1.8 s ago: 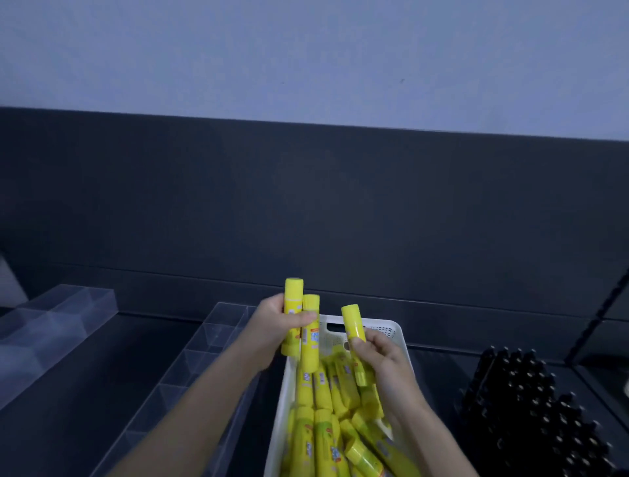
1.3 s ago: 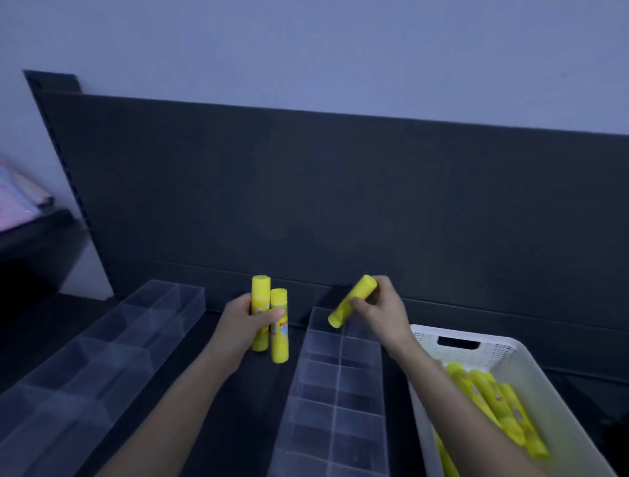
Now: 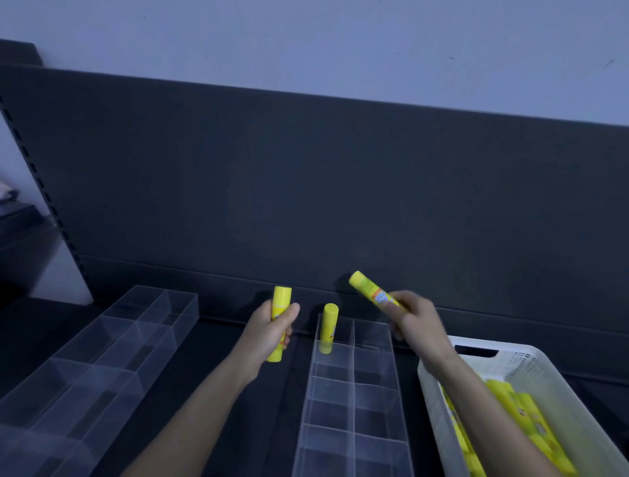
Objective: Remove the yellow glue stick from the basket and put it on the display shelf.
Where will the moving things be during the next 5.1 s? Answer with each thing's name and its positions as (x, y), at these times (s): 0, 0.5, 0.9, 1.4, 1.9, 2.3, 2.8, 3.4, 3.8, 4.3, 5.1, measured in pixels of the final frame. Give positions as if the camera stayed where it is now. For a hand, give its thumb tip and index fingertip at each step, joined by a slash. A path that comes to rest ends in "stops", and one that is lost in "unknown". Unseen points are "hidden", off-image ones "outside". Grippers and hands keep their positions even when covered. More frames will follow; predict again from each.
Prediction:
yellow glue stick: (376, 294) (343, 331) (342, 332) (345, 326) stops
yellow glue stick: (279, 324) (290, 332) (301, 336) (378, 316) (365, 336) (366, 331) stops
yellow glue stick: hidden hidden hidden hidden hidden hidden hidden (532, 396) (539, 389) (518, 370) (379, 340)
yellow glue stick: hidden hidden hidden hidden hidden hidden hidden hidden (479, 401) (455, 365) (311, 337)
yellow glue stick: hidden hidden hidden hidden hidden hidden hidden hidden (462, 379) (428, 353) (290, 326)
left hand: (299, 304)/(296, 314) (301, 329)/(304, 322) (309, 336)/(305, 319) (343, 345)/(340, 324) (336, 359)/(336, 364) (366, 361)/(367, 371) (511, 407)/(480, 404) (478, 418)/(455, 393) (491, 404)/(474, 391) (474, 363)/(447, 355) (316, 339)/(310, 329)
right hand: (381, 302)/(378, 305) (347, 331)/(345, 310) (342, 331)/(349, 312) (383, 298)/(383, 299) (367, 324)/(370, 317) (476, 358)/(478, 363) (556, 442)/(545, 440) (507, 414)/(507, 410) (530, 409)/(531, 399) (503, 363)/(491, 368) (385, 335)/(386, 331)

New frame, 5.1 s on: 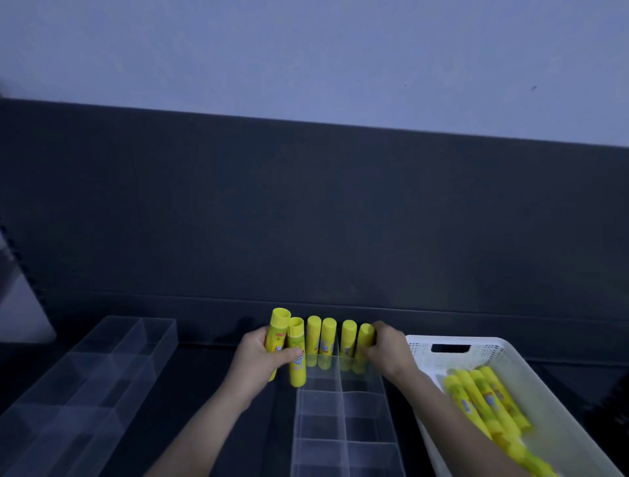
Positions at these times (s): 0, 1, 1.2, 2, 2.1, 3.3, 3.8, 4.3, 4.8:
yellow glue stick: (297, 351) (324, 364) (313, 371) stops
yellow glue stick: (276, 342) (259, 358) (258, 360) (317, 356) (349, 342) (331, 370) stops
yellow glue stick: hidden hidden hidden hidden hidden hidden hidden (540, 393) (593, 386)
left hand: (302, 352)/(296, 343) (264, 344)/(268, 350) (266, 358)/(271, 350) (313, 372)/(304, 353) (295, 376)/(295, 365) (324, 383)/(318, 402) (475, 406)/(457, 401) (460, 399)/(429, 384) (474, 386)/(464, 374)
right hand: (368, 342)/(368, 338) (337, 359)/(328, 338) (314, 366)/(313, 347) (335, 363)/(330, 354) (362, 350)/(362, 337) (387, 378)/(393, 373) (541, 427)/(546, 437) (494, 395)/(486, 393) (511, 379)/(508, 381)

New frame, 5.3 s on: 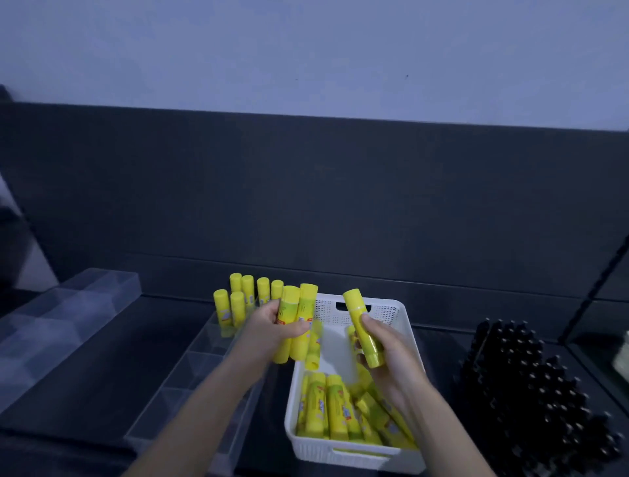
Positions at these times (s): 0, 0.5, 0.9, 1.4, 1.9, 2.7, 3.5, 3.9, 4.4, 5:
yellow glue stick: (363, 328) (273, 298) (255, 313) stops
yellow glue stick: (304, 322) (187, 317) (177, 314) (186, 312) (204, 302) (270, 316) stops
yellow glue stick: (285, 324) (170, 321) (163, 316) (173, 314) (189, 303) (196, 305) (193, 304) (229, 311) (215, 333) (212, 332)
left hand: (309, 326)/(309, 314) (197, 321)/(198, 309) (184, 317)/(182, 305) (194, 313)/(193, 300) (212, 305)/(213, 288) (202, 310)/(204, 303) (199, 312)/(186, 296) (192, 336)/(194, 320) (194, 345)/(203, 329) (207, 331)/(212, 336)
right hand: (357, 317)/(351, 322) (273, 302)/(280, 300) (258, 310)/(269, 298) (252, 311)/(266, 298) (210, 320)/(209, 312) (275, 312)/(281, 294) (237, 304)/(234, 302) (233, 311)/(236, 298) (212, 331)/(223, 328) (270, 323)/(276, 306)

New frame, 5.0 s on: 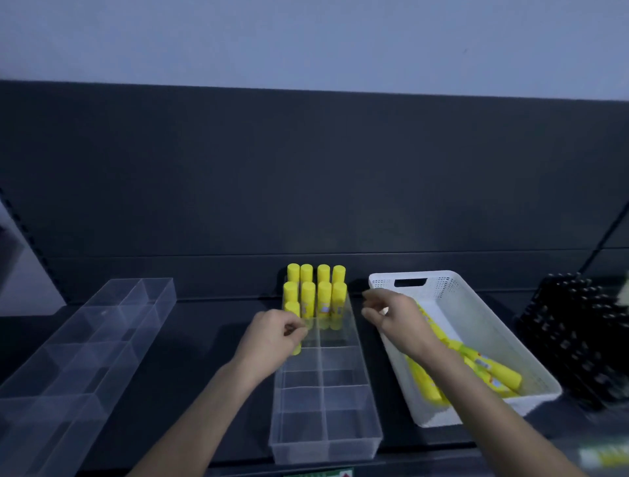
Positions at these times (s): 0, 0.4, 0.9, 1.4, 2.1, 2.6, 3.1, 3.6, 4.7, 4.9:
yellow glue stick: hidden hidden hidden (460, 324) (465, 322) (470, 314) (468, 308) (395, 308) (310, 326) (310, 326)
yellow glue stick: hidden hidden hidden hidden hidden (440, 301) (421, 296) (316, 316) (268, 328) (287, 326)
yellow glue stick: hidden hidden hidden hidden hidden (425, 300) (405, 304) (297, 331) (244, 340) (261, 336)
left hand: (302, 326)/(306, 329) (419, 325)/(422, 336) (400, 323)/(396, 299) (432, 303)/(397, 295) (426, 313)/(410, 305) (442, 302)/(444, 297) (427, 296)/(422, 288) (327, 317)/(319, 298) (273, 328)/(269, 315) (292, 326)/(289, 311)
right hand: (365, 307)/(362, 290) (492, 330)/(483, 327) (466, 336)/(461, 338) (464, 314)/(451, 308) (466, 311)/(456, 299) (468, 307)/(461, 292) (468, 297)/(457, 288) (397, 312)/(397, 301) (306, 327)/(311, 297) (309, 302)/(306, 296)

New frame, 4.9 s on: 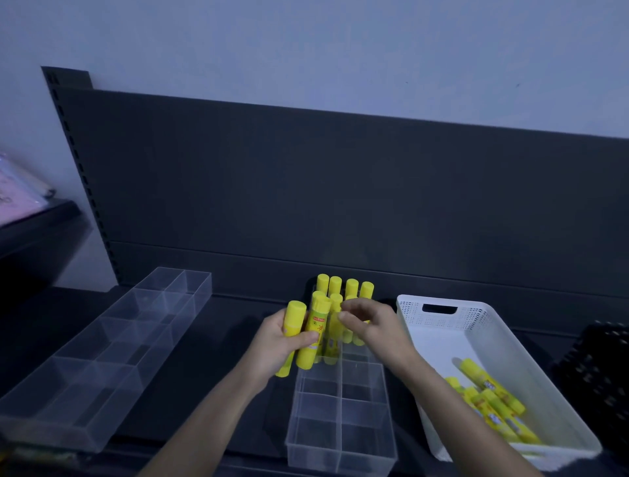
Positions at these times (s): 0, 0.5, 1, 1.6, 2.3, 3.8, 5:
yellow glue stick: (313, 332) (380, 339) (350, 343) stops
yellow glue stick: (289, 338) (291, 336) (297, 332) (319, 334) (370, 341) stops
yellow glue stick: hidden hidden hidden hidden hidden (498, 370) (490, 343)
left hand: (319, 333)/(318, 318) (315, 315)/(308, 325) (306, 334)/(310, 315) (326, 341)/(324, 325) (335, 352)/(334, 357) (466, 409)/(443, 380) (440, 358)/(438, 357)
right hand: (337, 313)/(335, 306) (369, 310)/(365, 324) (349, 337)/(350, 321) (357, 322)/(358, 316) (369, 332)/(369, 319) (493, 399)/(482, 382) (490, 350)/(481, 332)

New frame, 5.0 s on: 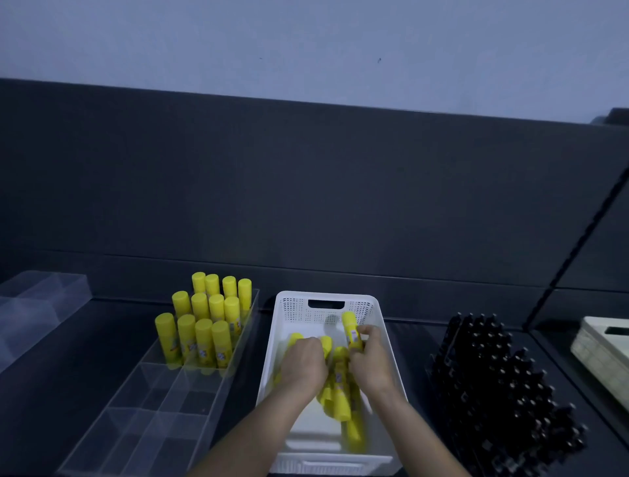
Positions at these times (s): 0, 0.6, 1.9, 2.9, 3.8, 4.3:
yellow glue stick: (354, 339) (366, 353) (148, 370) (65, 393) stops
yellow glue stick: (323, 356) (327, 338) (58, 367) (108, 344) (157, 385) (131, 389)
yellow glue stick: hidden (306, 356) (23, 393) (47, 374) (66, 380) (83, 379)
left hand: (309, 357)/(313, 356) (332, 349)/(331, 345) (62, 384)/(61, 365) (78, 354)/(83, 347) (76, 392)/(74, 369) (95, 391)/(91, 369)
right hand: (358, 346)/(352, 328) (364, 368)/(356, 352) (139, 369)/(162, 363) (121, 324)/(115, 344) (152, 385)/(170, 372) (148, 357)/(153, 357)

